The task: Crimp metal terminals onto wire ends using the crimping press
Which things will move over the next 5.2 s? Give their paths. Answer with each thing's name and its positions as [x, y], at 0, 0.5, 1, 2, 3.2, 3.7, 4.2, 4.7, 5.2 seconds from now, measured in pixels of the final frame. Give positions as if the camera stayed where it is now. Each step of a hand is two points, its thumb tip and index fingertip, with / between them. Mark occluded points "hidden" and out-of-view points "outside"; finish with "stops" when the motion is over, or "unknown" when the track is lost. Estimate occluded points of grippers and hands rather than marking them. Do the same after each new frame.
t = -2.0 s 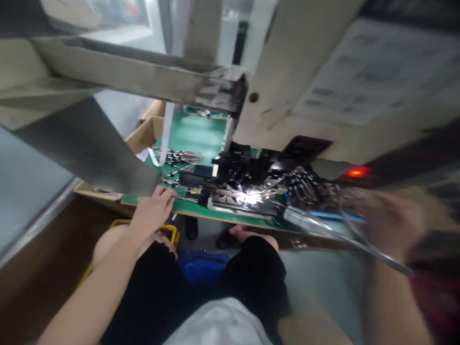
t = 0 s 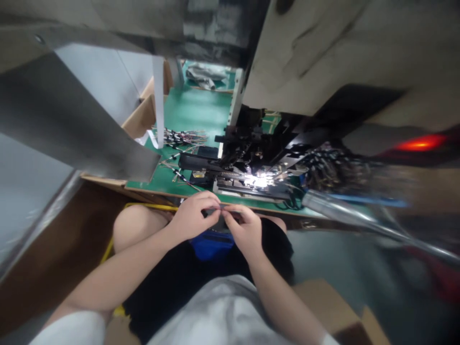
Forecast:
short black multi-wire cable: [217, 209] [221, 219] [245, 209] [274, 201] [270, 192] [271, 195] stops
left hand: [219, 211]/[222, 213] [227, 202]/[225, 206] [241, 214]/[251, 208] [273, 200]/[276, 201] [256, 193]/[261, 195] stops
right hand: [224, 213]/[224, 209] [232, 213]/[234, 212] [248, 214]/[248, 211] [277, 195]/[273, 191] [263, 187]/[262, 180] [264, 190]/[267, 187] [265, 187]/[263, 182] stops

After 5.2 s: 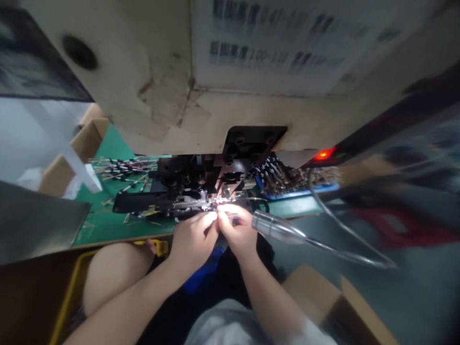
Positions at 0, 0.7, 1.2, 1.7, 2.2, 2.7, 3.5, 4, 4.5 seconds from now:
right hand: [220, 212]/[218, 207] [220, 212]/[218, 204] [219, 210]/[217, 203] [220, 213]/[219, 207] [220, 216]/[215, 217] [220, 214]/[219, 208] [219, 214]/[218, 208] [218, 214]/[217, 205] [219, 215]/[222, 208]

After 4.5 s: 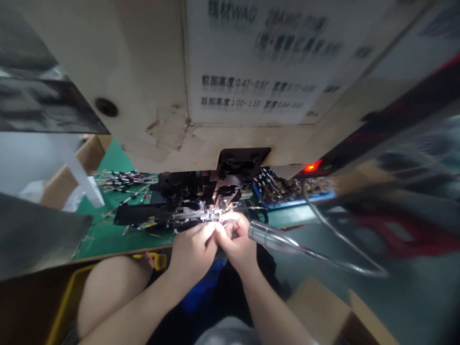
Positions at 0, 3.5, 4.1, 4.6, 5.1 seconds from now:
short black multi-wire cable: [147, 225] [136, 238] [151, 278] [197, 254] [219, 240]
left hand: [212, 231]/[219, 232] [131, 233]/[137, 228] [160, 273]/[168, 267] [196, 244]/[203, 241] [210, 237]/[216, 240]

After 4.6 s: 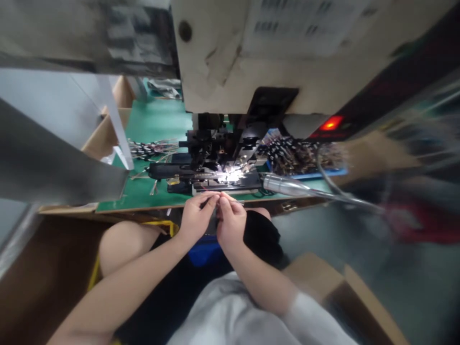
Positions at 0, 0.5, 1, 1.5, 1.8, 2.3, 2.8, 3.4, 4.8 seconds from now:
short black multi-wire cable: [218, 204] [237, 194] [241, 190] [241, 189] [243, 188] [244, 189] [244, 189] stops
left hand: [218, 197]/[222, 196] [229, 194]/[234, 197] [232, 191]/[236, 191] [232, 190]/[237, 190] [232, 189]/[236, 188] stops
right hand: [222, 198]/[218, 193] [234, 189]/[232, 190] [237, 185]/[238, 183] [236, 185]/[235, 178] [237, 183]/[235, 177] [236, 183]/[237, 179] [238, 183]/[236, 179] [236, 185]/[238, 179] [241, 182]/[236, 178]

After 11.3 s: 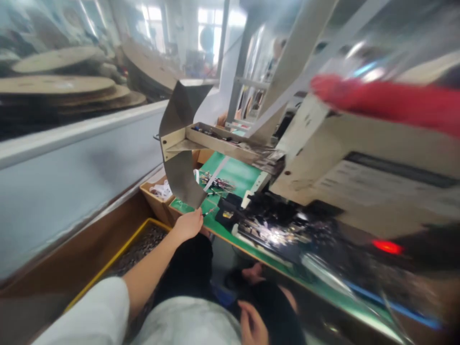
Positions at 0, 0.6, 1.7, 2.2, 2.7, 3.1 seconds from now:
short black multi-wire cable: [208, 212] [210, 252] [270, 254] [277, 255] [281, 253] [281, 251]
left hand: [204, 216]/[202, 216] [208, 257]/[213, 259] [267, 247]/[266, 254] [269, 249]/[268, 258] [270, 247]/[272, 248] [268, 245]/[270, 244]
right hand: [244, 306]/[240, 305] [214, 238]/[211, 237] [268, 254]/[270, 252] [276, 248]/[273, 247] [279, 247]/[277, 242] [279, 246]/[276, 240]

